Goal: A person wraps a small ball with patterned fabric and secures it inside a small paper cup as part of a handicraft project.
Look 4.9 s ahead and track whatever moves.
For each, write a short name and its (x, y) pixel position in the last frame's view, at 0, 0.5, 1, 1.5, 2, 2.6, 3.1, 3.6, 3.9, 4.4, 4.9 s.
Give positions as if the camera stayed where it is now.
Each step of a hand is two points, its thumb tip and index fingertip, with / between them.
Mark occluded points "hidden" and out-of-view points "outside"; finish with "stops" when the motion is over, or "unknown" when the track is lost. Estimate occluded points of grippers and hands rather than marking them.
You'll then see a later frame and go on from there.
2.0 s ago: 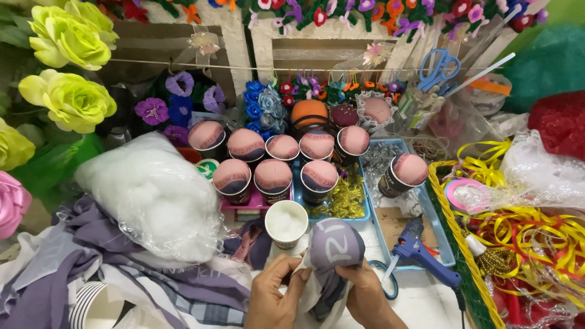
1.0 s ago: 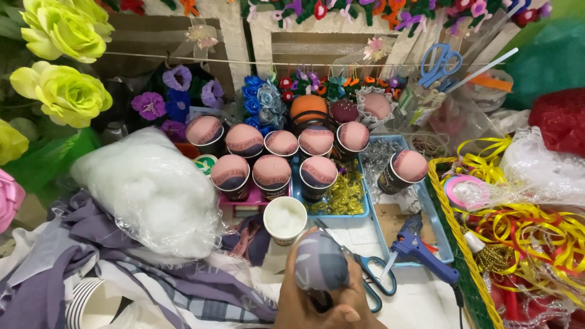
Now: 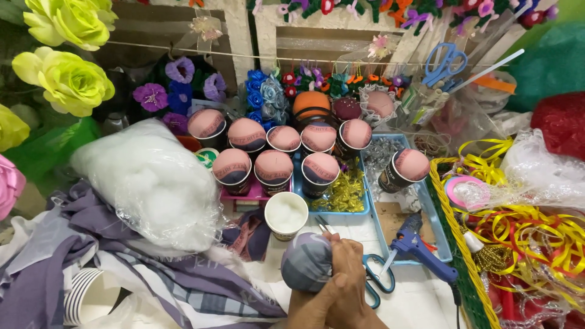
ball wrapped in purple patterned fabric: (306, 262) (280, 260) (261, 250) (284, 265) (314, 282) (318, 288) (305, 289) (313, 266) (283, 227) (268, 177) (297, 187)
left hand: (341, 273)/(327, 236) (317, 265)/(333, 259) (298, 251)/(308, 274) (320, 275)/(316, 259) (319, 287)/(313, 281) (315, 277)/(303, 285) (315, 280)/(300, 286) (320, 272)/(305, 269) (315, 221)/(302, 221) (308, 182)/(297, 175) (310, 198)/(298, 199)
right hand: (330, 259)/(323, 251) (309, 283)/(304, 259) (323, 323)/(313, 280) (307, 297)/(305, 278) (342, 299)/(337, 257) (307, 300)/(310, 265) (340, 295)/(331, 244) (311, 282)/(320, 248) (295, 255)/(297, 190) (308, 188)/(297, 154) (292, 203)/(299, 154)

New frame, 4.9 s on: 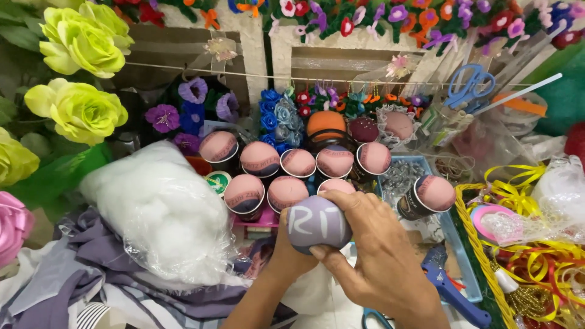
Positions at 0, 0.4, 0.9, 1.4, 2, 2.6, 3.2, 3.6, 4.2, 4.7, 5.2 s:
ball wrapped in purple patterned fabric: (318, 225) (292, 203) (269, 191) (255, 195) (263, 194) (259, 197) (253, 196) (258, 197) (270, 204) (270, 203) (288, 216)
left hand: (330, 234)/(317, 234) (330, 204)/(322, 218) (308, 187)/(303, 211) (301, 193)/(290, 196) (302, 186)/(299, 204) (301, 191)/(300, 200) (289, 182)/(287, 213) (296, 187)/(297, 207) (310, 195)/(298, 204) (309, 196)/(299, 199) (322, 212)/(306, 195)
right hand: (315, 248)/(323, 194) (350, 223)/(345, 195) (299, 246)/(304, 242) (307, 228)/(305, 225) (298, 234)/(305, 236) (295, 235)/(302, 237) (303, 233)/(307, 238) (300, 235)/(310, 239) (317, 226)/(308, 228) (304, 239)/(312, 243) (319, 240)/(333, 249)

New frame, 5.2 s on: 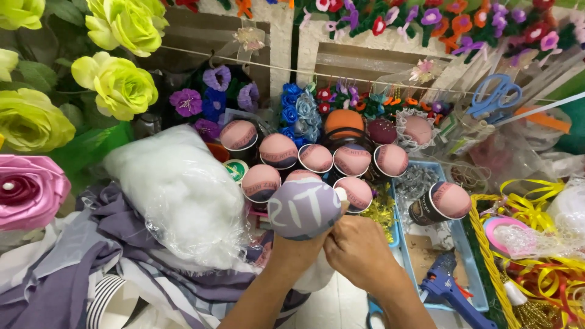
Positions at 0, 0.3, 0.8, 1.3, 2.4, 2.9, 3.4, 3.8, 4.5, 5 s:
ball wrapped in purple patterned fabric: (304, 209) (325, 220) (346, 249) (357, 271) (360, 223) (362, 220) (351, 234) (352, 205) (328, 211) (314, 211)
left hand: (341, 208)/(325, 190) (345, 228)/(329, 211) (358, 244)/(344, 234) (363, 251)/(352, 248) (365, 262)/(361, 245) (351, 244)/(349, 246) (356, 257)/(342, 273) (346, 230)/(344, 245) (354, 242)/(358, 211) (350, 223)/(365, 213)
right hand: (332, 236)/(345, 247) (349, 241)/(352, 237) (414, 227)/(372, 210) (385, 255)/(365, 250) (349, 250)/(328, 216) (352, 259)/(342, 243) (359, 264)/(352, 217) (340, 231)/(341, 203) (343, 229)/(349, 215) (334, 247)/(333, 225)

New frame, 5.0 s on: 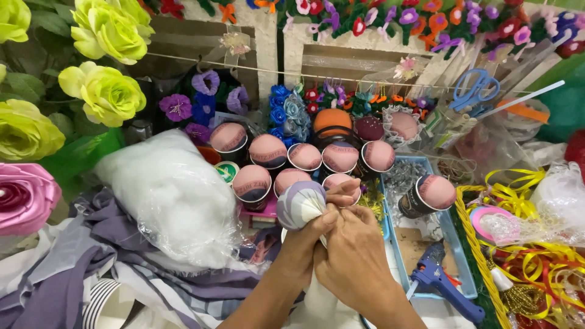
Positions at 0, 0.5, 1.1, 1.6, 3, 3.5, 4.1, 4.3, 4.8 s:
ball wrapped in purple patterned fabric: (302, 206) (289, 191) (305, 263) (304, 280) (284, 262) (294, 255) (292, 254) (294, 258) (300, 259)
left hand: (335, 214)/(349, 205) (325, 199)/(313, 203) (340, 284)/(327, 282) (334, 288)/(328, 273) (307, 259)/(320, 284) (322, 260)/(335, 274) (320, 257)/(337, 255) (325, 263)/(342, 255) (329, 262)/(344, 265)
right hand: (323, 240)/(322, 219) (317, 252)/(321, 238) (346, 282)/(339, 258) (315, 300)/(318, 284) (330, 299)/(325, 280) (356, 256)/(353, 251) (335, 272)/(332, 272) (354, 260)/(351, 261) (336, 267)/(332, 264)

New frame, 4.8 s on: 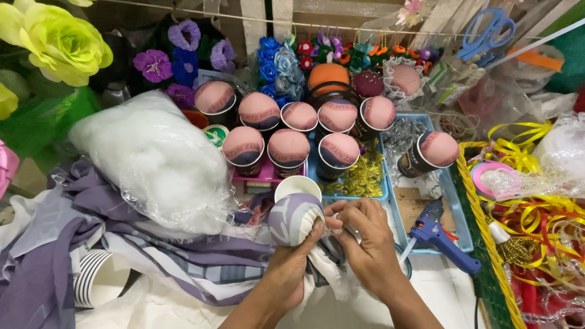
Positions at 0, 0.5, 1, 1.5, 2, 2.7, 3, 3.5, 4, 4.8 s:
ball wrapped in purple patterned fabric: (295, 220) (288, 219) (292, 223) (301, 231) (303, 228) (289, 220) stops
left hand: (325, 222)/(341, 225) (316, 219)/(328, 225) (325, 224)/(339, 216) (330, 236)/(323, 218) (320, 260)/(326, 235) (307, 224)/(321, 230) (302, 225)/(320, 231) (308, 229)/(326, 236) (305, 228)/(325, 231) (311, 229)/(323, 227)
right hand: (332, 226)/(328, 224) (323, 259)/(316, 239) (327, 235)/(327, 241) (347, 234)/(334, 225) (343, 236)/(339, 242) (324, 258)/(322, 239) (319, 262)/(315, 239) (311, 278)/(312, 234) (319, 281)/(310, 232) (313, 267)/(305, 220)

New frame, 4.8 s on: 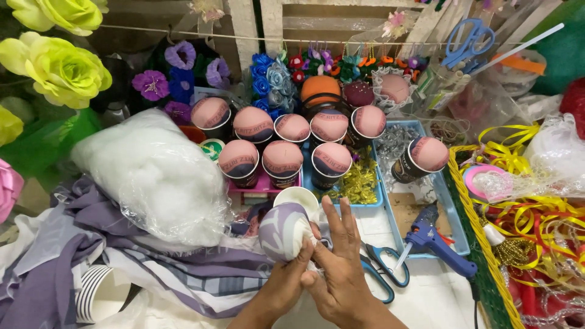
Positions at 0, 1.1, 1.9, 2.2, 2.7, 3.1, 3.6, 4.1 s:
ball wrapped in purple patterned fabric: (285, 232) (287, 232) (284, 234) (284, 230) (288, 226) (283, 223) (272, 228) (275, 231)
left hand: (306, 238)/(319, 236) (309, 239)/(324, 235) (307, 265)/(304, 232) (294, 268)/(290, 239) (296, 261)/(299, 240) (295, 226)/(302, 213) (294, 233)/(300, 227) (296, 236)/(306, 233)
right hand: (306, 276)/(299, 229) (324, 300)/(306, 246) (296, 295)/(299, 235) (298, 300)/(304, 244) (300, 296)/(301, 239) (298, 287)/(299, 236) (329, 276)/(320, 248) (313, 248)/(312, 246)

